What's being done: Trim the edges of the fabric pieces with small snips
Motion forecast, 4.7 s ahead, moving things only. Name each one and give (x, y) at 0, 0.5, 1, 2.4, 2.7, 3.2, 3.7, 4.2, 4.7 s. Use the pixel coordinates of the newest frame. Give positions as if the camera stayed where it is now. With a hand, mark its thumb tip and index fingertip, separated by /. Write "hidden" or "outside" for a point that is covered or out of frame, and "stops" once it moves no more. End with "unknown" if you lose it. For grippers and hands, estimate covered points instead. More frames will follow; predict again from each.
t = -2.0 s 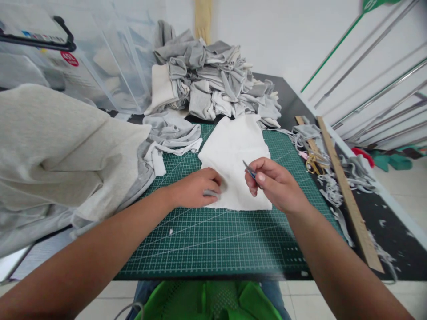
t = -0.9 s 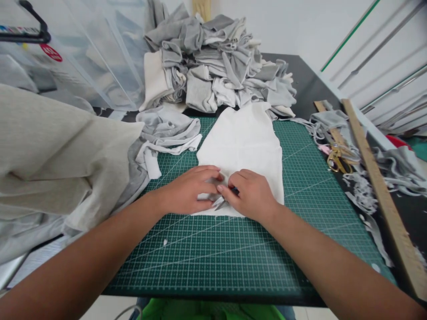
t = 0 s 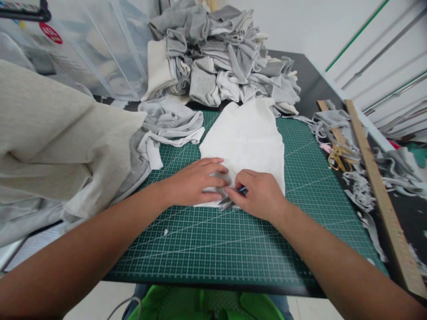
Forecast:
small blue thread snips: (238, 193) (236, 193) (235, 195) (230, 210) (232, 203) (232, 204) (232, 203) (230, 206) (227, 205)
right hand: (229, 189)/(238, 190) (228, 189)/(237, 190) (227, 192)/(236, 191) (223, 223)/(231, 208) (226, 213)/(235, 201) (225, 214)/(235, 201) (225, 213)/(234, 201) (223, 215)/(227, 201) (219, 213)/(228, 201)

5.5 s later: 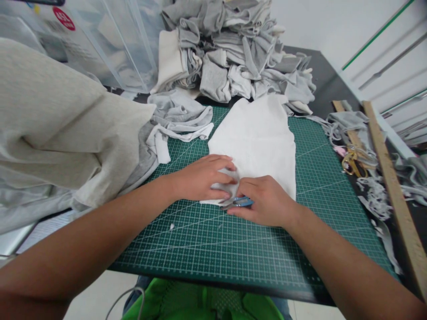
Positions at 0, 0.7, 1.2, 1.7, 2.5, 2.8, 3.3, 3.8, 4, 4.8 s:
small blue thread snips: (238, 203) (236, 206) (231, 209) (231, 215) (229, 212) (232, 206) (232, 205) (231, 206) (231, 207) (220, 231)
right hand: (230, 211)/(238, 199) (229, 214)/(238, 201) (223, 216)/(234, 206) (225, 228)/(237, 213) (223, 224)/(235, 210) (226, 213)/(235, 201) (226, 212)/(235, 201) (225, 213)/(235, 201) (224, 213)/(234, 201) (215, 244)/(229, 225)

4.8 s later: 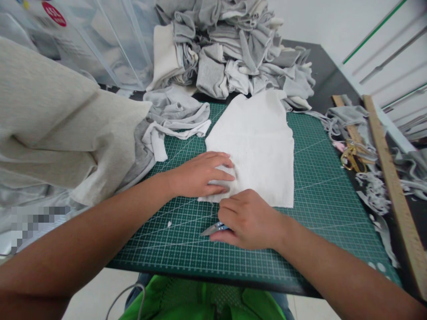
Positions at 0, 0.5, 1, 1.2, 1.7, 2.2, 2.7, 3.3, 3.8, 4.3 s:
small blue thread snips: (217, 228) (230, 201) (227, 202) (227, 203) (225, 202) (215, 229) (231, 206) (231, 200) (225, 200) (224, 201)
right hand: (212, 241)/(226, 221) (222, 208)/(233, 196) (220, 210)/(230, 196) (219, 211)/(230, 197) (217, 208)/(229, 198) (210, 240)/(224, 222) (223, 216)/(237, 203) (223, 208)/(236, 197) (219, 210)/(229, 196) (217, 209)/(229, 197)

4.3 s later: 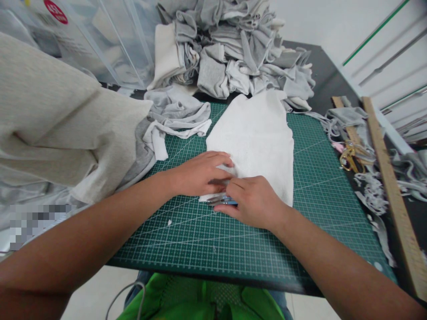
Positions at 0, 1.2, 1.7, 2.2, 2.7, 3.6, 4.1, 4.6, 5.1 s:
small blue thread snips: (224, 200) (214, 232) (227, 202) (224, 203) (223, 206) (235, 197) (236, 194) (247, 178) (256, 160)
white cut fabric piece: (251, 147) (251, 148) (251, 147) (251, 147) (251, 147) (252, 146) (252, 146) (254, 145) (257, 139)
left hand: (226, 190)/(233, 182) (226, 190)/(234, 181) (226, 189)/(236, 180) (227, 189)/(236, 180) (227, 189)/(236, 180) (227, 190)/(237, 181) (220, 168)/(233, 169) (218, 164)/(233, 162) (224, 165)/(223, 163)
right hand: (217, 208)/(229, 196) (207, 248)/(225, 230) (219, 210)/(232, 198) (218, 209)/(230, 199) (218, 211)/(229, 201) (223, 207)/(237, 194) (223, 207)/(232, 184) (238, 180)/(239, 184) (243, 165)/(244, 173)

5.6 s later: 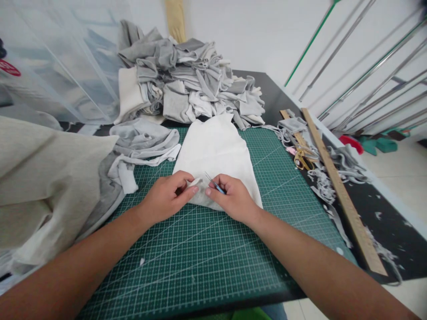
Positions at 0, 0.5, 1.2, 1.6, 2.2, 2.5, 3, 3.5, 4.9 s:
left hand: (195, 188)/(192, 182) (191, 182)/(191, 189) (192, 182)/(196, 186) (193, 183)/(196, 187) (193, 183)/(194, 191) (193, 184)/(194, 191) (192, 184)/(191, 191) stops
right hand: (206, 190)/(212, 192) (203, 193)/(209, 192) (207, 186)/(207, 182) stops

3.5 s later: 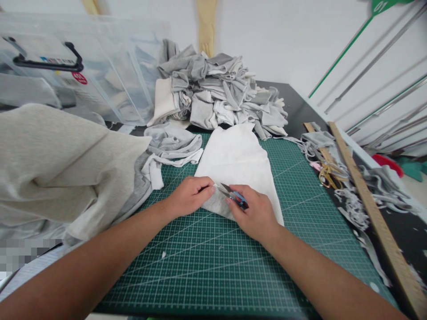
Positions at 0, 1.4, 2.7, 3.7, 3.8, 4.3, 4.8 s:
left hand: (215, 188)/(213, 196) (215, 191)/(214, 199) (215, 190)/(211, 199) (215, 193)/(205, 201) (215, 192)/(207, 201) (214, 191)/(208, 201) (215, 193)/(204, 201)
right hand: (231, 200)/(230, 188) (229, 201)/(228, 189) (229, 201)/(228, 189) (228, 201)/(229, 196) stops

